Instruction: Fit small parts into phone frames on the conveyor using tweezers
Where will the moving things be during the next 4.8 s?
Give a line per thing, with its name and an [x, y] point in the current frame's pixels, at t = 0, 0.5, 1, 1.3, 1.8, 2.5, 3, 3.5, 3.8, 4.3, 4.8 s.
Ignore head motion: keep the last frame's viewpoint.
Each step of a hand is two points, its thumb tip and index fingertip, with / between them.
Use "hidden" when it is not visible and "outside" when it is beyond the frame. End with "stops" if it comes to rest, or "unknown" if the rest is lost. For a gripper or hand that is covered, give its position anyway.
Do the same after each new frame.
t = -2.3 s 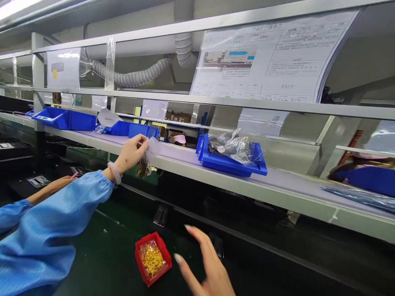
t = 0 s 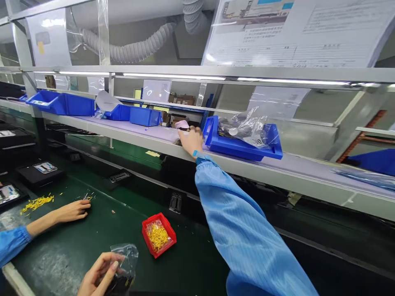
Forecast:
clear zip bag: hidden [176, 275] [197, 279] [197, 276] [196, 284] [195, 270] [191, 267] [191, 270] [189, 269] [188, 270] [188, 262]
right hand: [179, 132]/[187, 130] [183, 284]/[179, 276] [203, 271]/[193, 271] [201, 275]/[203, 267] [202, 273]/[196, 271] outside/[185, 253] [204, 294]/[200, 258] [197, 272]/[197, 263] [193, 269]/[200, 279] [190, 262]/[197, 275] [193, 251]/[198, 261]

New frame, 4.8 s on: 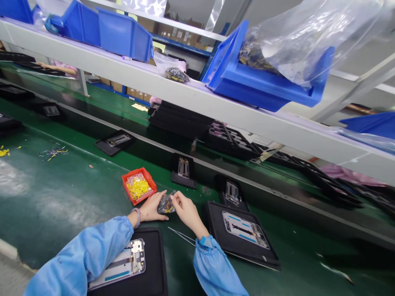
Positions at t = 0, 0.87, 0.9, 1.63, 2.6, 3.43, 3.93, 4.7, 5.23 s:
clear zip bag: [166, 204] [167, 205] [166, 205] [166, 204] [168, 205] [178, 194] [137, 181] [136, 180] [134, 185]
left hand: [167, 221]/[167, 192] [165, 220]/[169, 197] [165, 220]/[169, 197] [166, 221]/[170, 197] [167, 221]/[171, 199] [163, 196]/[171, 192] [122, 181]/[132, 182] [134, 186]/[131, 188] [130, 188]/[128, 185]
right hand: [171, 197]/[175, 204] [172, 196]/[175, 203] [172, 196]/[175, 203] [170, 194]/[173, 200] [172, 189]/[176, 198] [189, 183]/[190, 193] [147, 179]/[141, 179] [138, 184]/[135, 180] [153, 191]/[149, 182]

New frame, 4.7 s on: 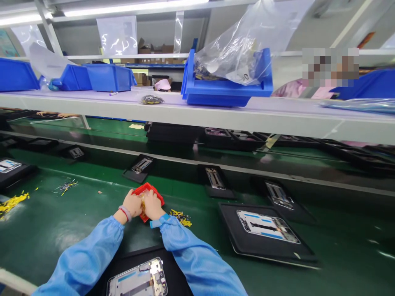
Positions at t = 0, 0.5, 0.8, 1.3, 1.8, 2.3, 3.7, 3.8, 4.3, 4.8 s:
metal tweezers: [189, 246] [189, 246] [196, 244] [189, 230] [164, 229] [165, 226] [162, 214] [165, 212] [148, 223] [134, 201]
small red bin: [148, 201] [143, 204] stops
black tray with phone frame: [137, 281] [137, 281] [137, 281] [142, 290] [161, 290] [160, 283] stops
tiny thin strip part: hidden hidden hidden hidden hidden hidden [161, 221] [160, 219] [152, 212] hidden
left hand: [143, 205]/[141, 208] [139, 207]/[137, 205] [124, 217]/[131, 213] [125, 279]/[130, 251] [147, 271]/[148, 249] [149, 232]/[152, 227] [161, 222]/[161, 228] [159, 219]/[160, 223] [152, 215]/[157, 216] [131, 203]/[135, 204]
right hand: [147, 201]/[143, 198] [161, 206]/[156, 198] [199, 243]/[195, 237] [201, 242]/[190, 242] [168, 238]/[167, 239] [169, 234]/[167, 231] [162, 217]/[163, 221] [164, 215]/[166, 218] [158, 215]/[152, 214] [149, 200]/[145, 201]

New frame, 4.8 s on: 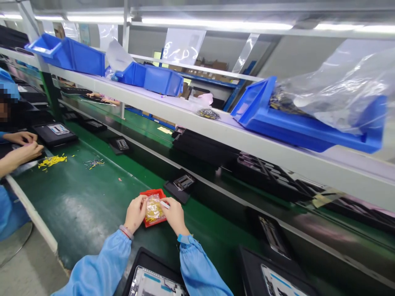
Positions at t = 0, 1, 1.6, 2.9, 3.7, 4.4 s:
metal tweezers: [164, 204] [164, 208] [174, 212] [206, 268] [197, 278] [196, 281]
left hand: [146, 200]/[149, 202] [150, 209]/[154, 209] [147, 206]/[152, 205] outside [163, 276]/[165, 286] [161, 278]/[165, 286]
right hand: [163, 205]/[159, 204] [157, 207]/[156, 209] [167, 207]/[165, 210] [217, 258]/[203, 269] [188, 280]/[193, 275] [184, 280]/[188, 282]

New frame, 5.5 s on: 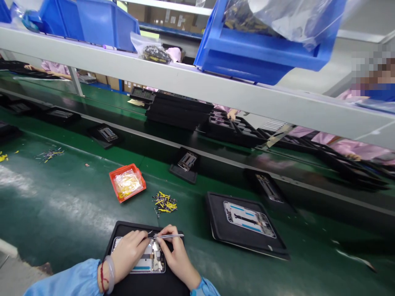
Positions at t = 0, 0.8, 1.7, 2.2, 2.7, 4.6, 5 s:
metal tweezers: [169, 236] [176, 225] [178, 221] [178, 220] [182, 220] hidden [178, 219]
left hand: [146, 240]/[148, 244] [146, 244]/[150, 244] outside outside [123, 179]/[124, 180] [121, 184]/[124, 185] [124, 189]/[128, 190]
right hand: [159, 238]/[158, 238] [166, 227]/[170, 221] [167, 223]/[171, 219] [167, 223]/[171, 219] [173, 220]/[175, 219] unknown

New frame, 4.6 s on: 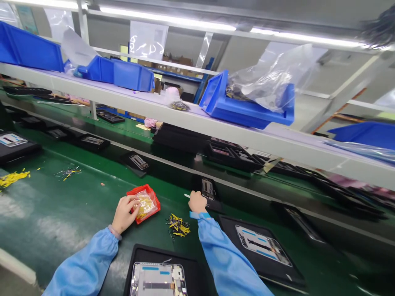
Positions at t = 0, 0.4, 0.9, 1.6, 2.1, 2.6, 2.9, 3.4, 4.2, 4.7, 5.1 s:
metal tweezers: hidden [197, 243] [190, 253] [186, 258] [186, 260] [184, 259] [182, 262] [185, 265] [186, 264] [184, 267] [184, 268]
left hand: [137, 204]/[139, 206] [142, 210]/[145, 211] [165, 266]/[163, 271] [167, 262]/[162, 268] [165, 263]/[162, 268] [164, 264]/[161, 269] [162, 261]/[159, 270] [156, 268]/[161, 273] [157, 266]/[160, 273] [156, 267]/[160, 274] [159, 266]/[162, 270]

